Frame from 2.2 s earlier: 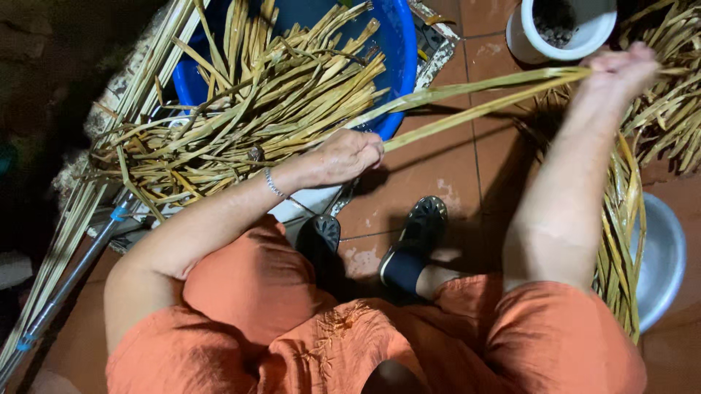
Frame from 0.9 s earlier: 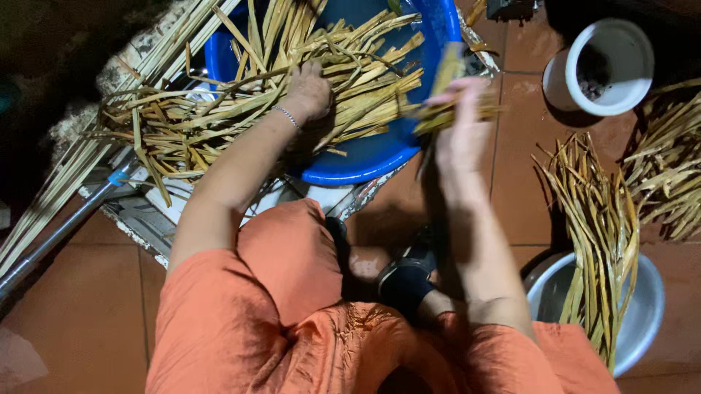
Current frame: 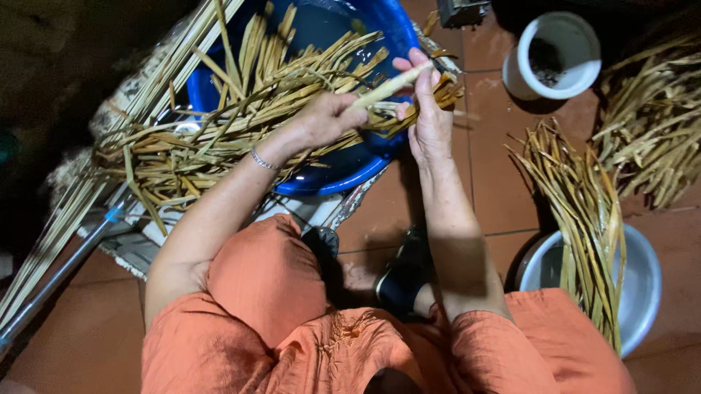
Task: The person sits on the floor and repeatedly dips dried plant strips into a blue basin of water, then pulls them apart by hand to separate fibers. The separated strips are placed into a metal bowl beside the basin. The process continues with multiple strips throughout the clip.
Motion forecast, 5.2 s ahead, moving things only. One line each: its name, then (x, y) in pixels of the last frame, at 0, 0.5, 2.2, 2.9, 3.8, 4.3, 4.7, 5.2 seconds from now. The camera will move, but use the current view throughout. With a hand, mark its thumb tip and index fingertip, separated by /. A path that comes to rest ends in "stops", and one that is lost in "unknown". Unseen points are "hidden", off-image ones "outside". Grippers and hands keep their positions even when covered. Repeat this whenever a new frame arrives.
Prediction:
bundle of dried plant strips: (422, 104) (461, 91) hidden (392, 120) (406, 110) (467, 102) (519, 98) (444, 86)
left hand: (368, 112)/(367, 115) (431, 92)/(427, 115) (301, 132)/(301, 133) (321, 105)/(329, 90) (377, 120)/(378, 130) (367, 150)/(367, 157) (340, 160)/(339, 165) (286, 122)/(286, 118)
right hand: (425, 73)/(410, 65) (466, 62)/(445, 66) unknown

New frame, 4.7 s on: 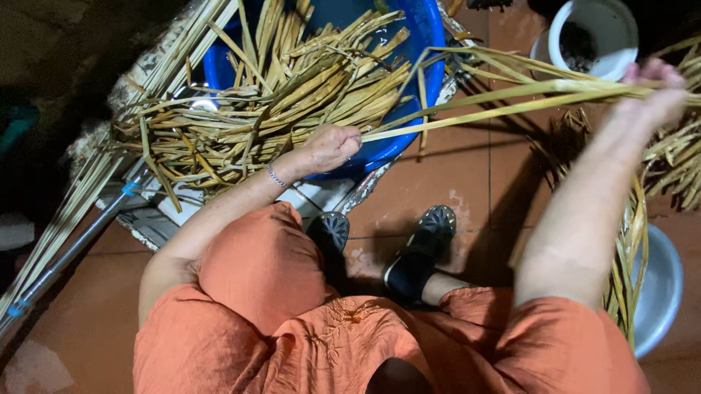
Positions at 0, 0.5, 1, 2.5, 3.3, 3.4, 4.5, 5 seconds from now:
bundle of dried plant strips: (548, 88) (472, 69) (404, 97) (437, 95) (417, 106) (411, 107) (407, 117) (404, 104)
left hand: (357, 140)/(355, 145) (304, 99)/(303, 95) (316, 77)/(313, 78) (365, 85)/(363, 95) (366, 80)/(364, 83) (366, 76)/(362, 77) (387, 123)/(398, 98) (385, 98)/(381, 95)
right hand: (674, 66)/(673, 62) (520, 39)/(503, 36) (393, 82)/(395, 81) (432, 83)/(431, 82) (399, 94)/(403, 82) (394, 98)/(398, 86) (379, 119)/(397, 97) (389, 100)/(392, 86)

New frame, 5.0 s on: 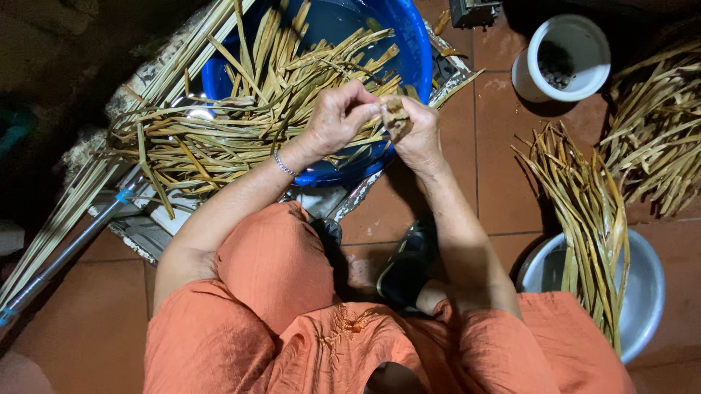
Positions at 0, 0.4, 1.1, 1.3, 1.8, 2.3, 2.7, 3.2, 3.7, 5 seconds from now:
bundle of dried plant strips: (394, 112) (418, 100) (452, 90) (448, 91) (454, 73) (498, 64) (544, 82) (561, 98) hidden (440, 88)
left hand: (376, 107)/(372, 104) (383, 104)/(382, 92) (384, 109)/(389, 95) (395, 94)/(404, 84) (422, 90)/(422, 109) (417, 118)/(413, 137) (398, 143)/(392, 155) (361, 149)/(354, 160) (319, 125)/(321, 122) (404, 95)/(415, 85)
right hand: (380, 108)/(383, 95) (417, 75)/(414, 58) (487, 46)/(471, 39) (460, 51)/(445, 45) (475, 38)/(459, 43) (586, 28)/(590, 30) outside/(687, 60) unknown

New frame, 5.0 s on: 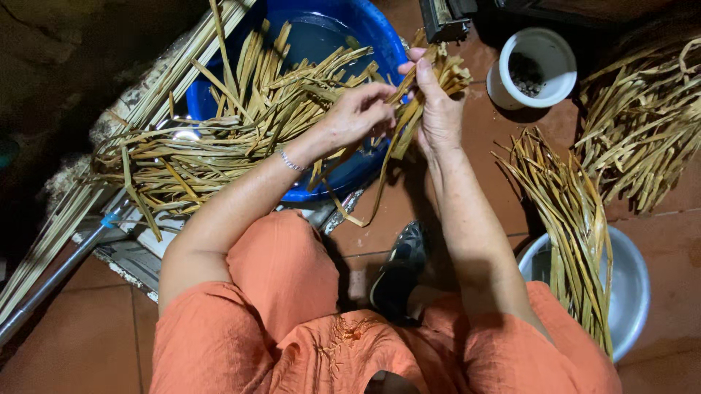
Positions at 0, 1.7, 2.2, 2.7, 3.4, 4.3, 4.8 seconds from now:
bundle of dried plant strips: (422, 98) (546, 86) (530, 96) (465, 69) (400, 97) (438, 86) (489, 90)
left hand: (389, 106)/(399, 97) (407, 149)/(403, 160) (356, 171)/(354, 181) (314, 153)/(315, 146) (348, 128)/(355, 119) (387, 114)/(387, 132) (383, 138)/(382, 146)

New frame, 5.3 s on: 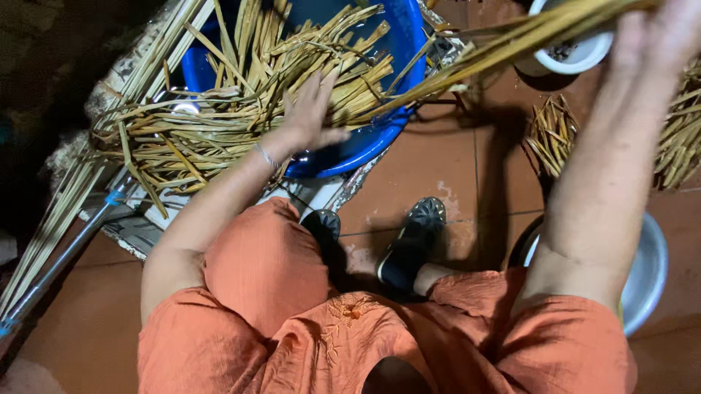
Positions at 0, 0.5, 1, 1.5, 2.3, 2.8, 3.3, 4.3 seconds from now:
bundle of dried plant strips: (515, 46) (417, 27) (365, 76) (306, 108) (325, 96) (425, 18) (462, 60) (613, 336)
left hand: (351, 141)/(341, 73) (377, 73)/(376, 55) (303, 124)/(303, 115) (289, 136)/(298, 120) (292, 135)/(291, 97) (359, 77)/(370, 45) (337, 64)/(326, 42) (520, 214)/(549, 214)
right hand: (655, 43)/(657, 47) (600, 29)/(608, 35) (401, 20)/(405, 16) (329, 99)/(327, 87) (347, 59)/(361, 56) unknown

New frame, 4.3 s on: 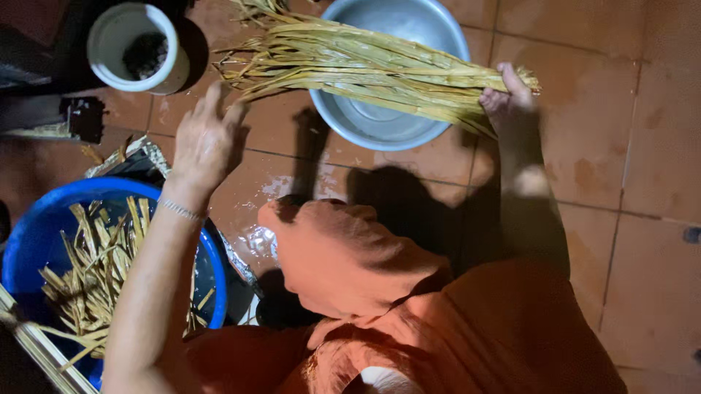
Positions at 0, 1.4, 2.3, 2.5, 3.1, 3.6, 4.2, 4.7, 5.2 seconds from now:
bundle of dried plant strips: (383, 68) (153, 110) stops
single dried plant strip: hidden hidden (172, 237) (175, 249) (135, 220) (32, 202) (62, 111) (118, 83) (164, 76)
left hand: (240, 128)/(239, 101) (119, 223)/(111, 209) (162, 263)/(159, 261) (186, 254)/(178, 240) (135, 223)/(132, 220) (41, 186)/(56, 178) (53, 133)/(88, 135) (107, 144)/(135, 146) (134, 166)/(141, 170)
right hand: (510, 62)/(497, 65) (539, 85)/(535, 85) (115, 81)/(109, 89) (117, 173)/(106, 168) (140, 195)/(139, 184) outside outside outside outside

